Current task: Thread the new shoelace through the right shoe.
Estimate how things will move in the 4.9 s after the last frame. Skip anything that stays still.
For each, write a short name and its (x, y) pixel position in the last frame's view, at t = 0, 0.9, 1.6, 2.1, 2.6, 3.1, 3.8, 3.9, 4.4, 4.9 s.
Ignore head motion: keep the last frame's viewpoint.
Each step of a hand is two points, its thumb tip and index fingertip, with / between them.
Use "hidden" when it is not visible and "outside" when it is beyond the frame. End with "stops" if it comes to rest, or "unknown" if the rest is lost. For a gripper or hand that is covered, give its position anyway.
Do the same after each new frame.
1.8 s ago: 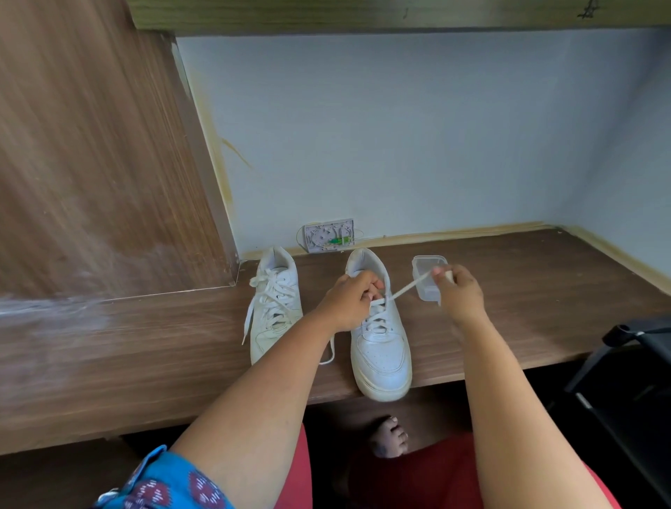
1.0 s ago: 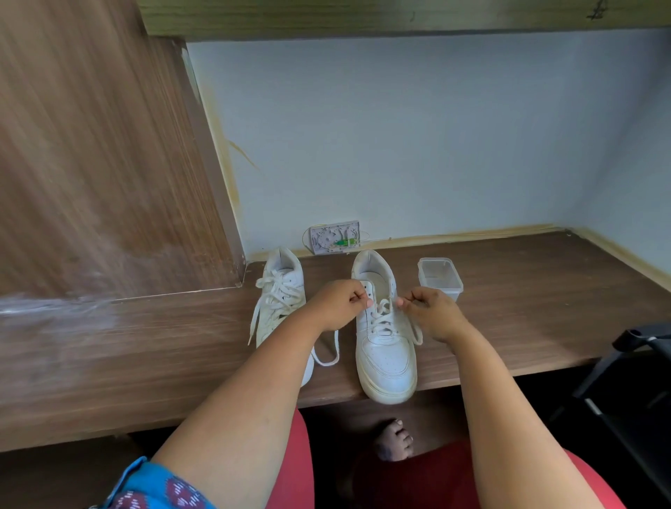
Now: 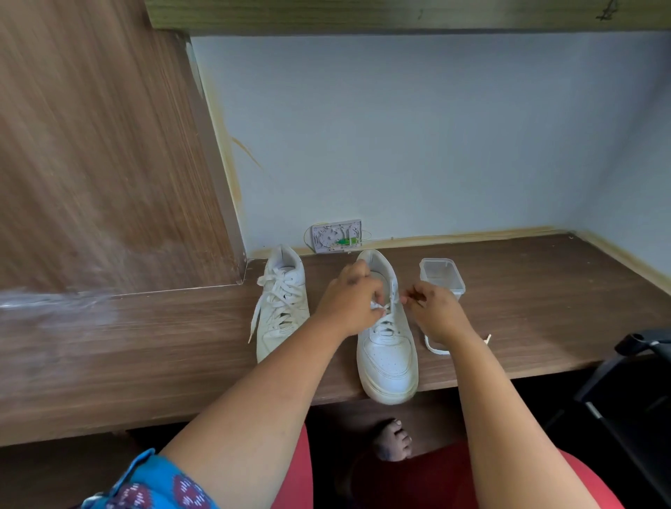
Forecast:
white shoelace: (389, 314) (394, 309) (394, 309) (393, 311) (393, 315) (408, 306) (438, 268) (432, 280) (418, 274) (405, 294)
left hand: (386, 306)/(380, 297) (379, 304)/(377, 300) (383, 297)/(382, 297) (384, 300)/(384, 300) (388, 297)/(387, 299) (398, 289)/(409, 277) (395, 260)/(396, 266) (415, 270)/(417, 282) (406, 262)/(414, 252) (396, 244)/(412, 257)
right hand: (404, 296)/(407, 304) (397, 313)/(398, 308) (404, 309)/(396, 295) (400, 305)/(400, 303) (407, 289)/(401, 311) (414, 304)/(419, 324) (463, 238)/(470, 262) (455, 242)/(461, 267) (415, 260)/(417, 283) (419, 260)/(418, 282)

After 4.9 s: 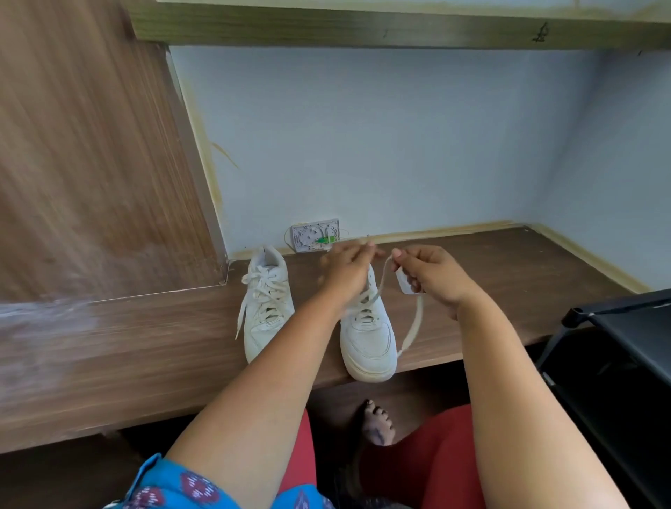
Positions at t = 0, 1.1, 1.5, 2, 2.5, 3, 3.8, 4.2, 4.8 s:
white shoelace: (382, 281) (429, 285) (365, 301) (359, 307) (359, 303) stops
left hand: (372, 237)/(387, 248) (437, 302)/(444, 311) (364, 276)/(342, 279) (352, 277)/(345, 288) (343, 286)/(349, 290) (341, 284)/(331, 284) (350, 277)/(347, 274) (346, 283)/(342, 285) (350, 280)/(346, 278)
right hand: (393, 250)/(393, 270) (425, 218)/(405, 221) (369, 285)/(371, 282) (361, 290)/(355, 290) (358, 290)/(354, 281) (358, 292)/(356, 284) stops

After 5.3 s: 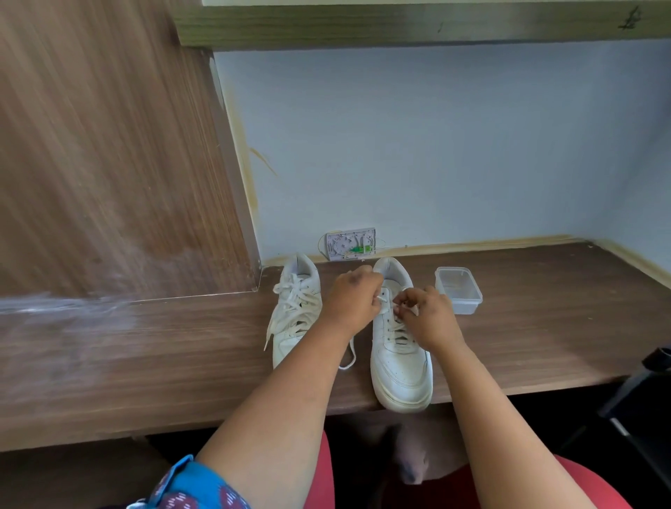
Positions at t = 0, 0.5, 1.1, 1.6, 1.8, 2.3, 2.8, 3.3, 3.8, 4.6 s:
white sneaker: (397, 342) (397, 340) (397, 342) (391, 361) (402, 351) (402, 351) (402, 351) (402, 351) (402, 351) (397, 345)
white shoelace: (394, 322) (395, 325) (392, 319) (355, 302) (395, 326) (399, 317) (396, 310) (397, 310) (355, 338) (389, 327)
left hand: (371, 297)/(373, 297) (384, 295)/(381, 310) (369, 288)/(362, 300) (332, 279)/(339, 266) (389, 291)/(386, 314) (397, 285)/(399, 299) (320, 235)/(329, 245) (339, 230)/(338, 244) (301, 213)/(309, 210) (415, 292)/(400, 272)
right hand: (395, 306)/(393, 304) (393, 297)/(391, 307) (404, 294)/(405, 289) (377, 296)/(377, 301) (396, 281)/(389, 298) (402, 265)/(395, 292) (435, 267)/(427, 279) (429, 268)/(416, 281) (379, 360)/(367, 363) (412, 280)/(402, 288)

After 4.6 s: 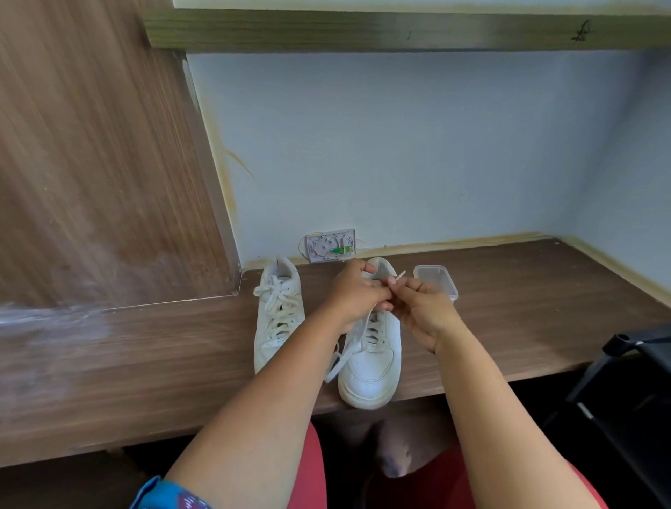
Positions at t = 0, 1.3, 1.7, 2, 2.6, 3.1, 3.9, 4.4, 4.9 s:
white sneaker: (374, 341) (371, 343) (371, 344) (361, 341) (363, 338) (376, 343) (387, 347) (391, 348) (385, 348)
white shoelace: (369, 325) (368, 325) (369, 325) (362, 315) (371, 321) (374, 319) (385, 323) (390, 329) (383, 323)
left hand: (393, 290)/(378, 271) (362, 289)/(367, 302) (370, 300)/(369, 303) (339, 261)/(349, 265) (376, 296)/(377, 302) (347, 266)/(345, 257) (383, 295)/(375, 293) (393, 312)/(391, 309) (371, 296)/(365, 292)
right hand: (390, 279)/(381, 287) (386, 309)/(377, 307) (379, 305)/(367, 282) (399, 306)/(375, 296) (412, 305)/(389, 302) (422, 301)/(398, 302) (425, 302)/(402, 302) (423, 305)/(398, 302) (398, 292)/(392, 296)

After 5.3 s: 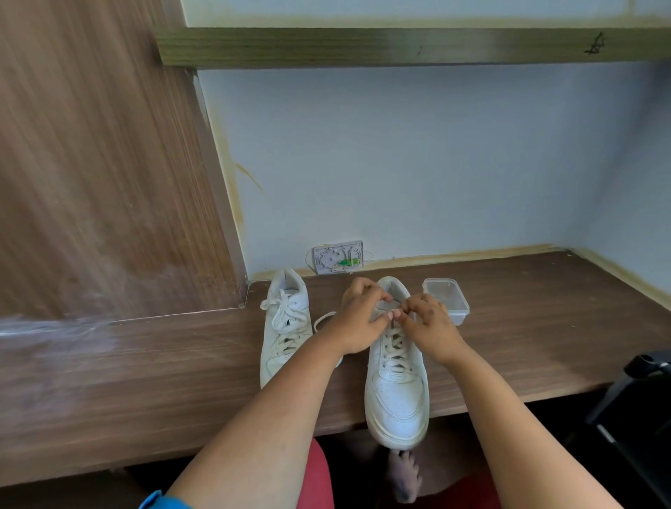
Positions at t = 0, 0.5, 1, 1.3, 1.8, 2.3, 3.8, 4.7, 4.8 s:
left hand: (389, 311)/(389, 302) (373, 276)/(373, 294) (380, 286)/(383, 305) (367, 286)/(369, 303) (387, 302)/(388, 299) (394, 320)/(376, 321) (316, 280)/(324, 293) (364, 310)/(353, 308) (373, 333)/(364, 331)
right hand: (394, 312)/(396, 318) (417, 279)/(409, 300) (405, 287)/(403, 284) (440, 285)/(432, 295) (390, 308)/(389, 314) (398, 311)/(397, 314) (392, 318)/(389, 314) (414, 324)/(401, 317) (413, 323)/(400, 317)

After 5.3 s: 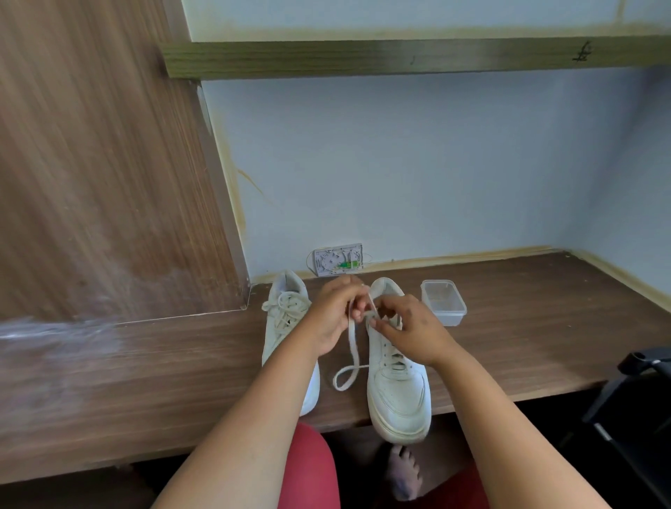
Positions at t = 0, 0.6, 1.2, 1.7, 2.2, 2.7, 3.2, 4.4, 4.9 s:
white shoelace: (370, 322) (389, 323) (366, 321) (392, 331) (394, 334) (396, 338) (400, 338) (398, 326) (391, 332)
left hand: (365, 293)/(364, 291) (344, 270)/(340, 228) (357, 255)/(361, 284) (393, 307)/(389, 311) (391, 301)/(391, 303) (390, 306)/(388, 305) (391, 306)/(388, 306) (383, 304)/(386, 311) (372, 305)/(373, 311)
right hand: (372, 319)/(371, 316) (431, 301)/(418, 302) (394, 307)/(373, 303) (406, 312)/(402, 314) (408, 313)/(405, 310) (414, 316)/(419, 302) (412, 315)/(421, 302) (478, 288)/(467, 280) (412, 314)/(419, 332)

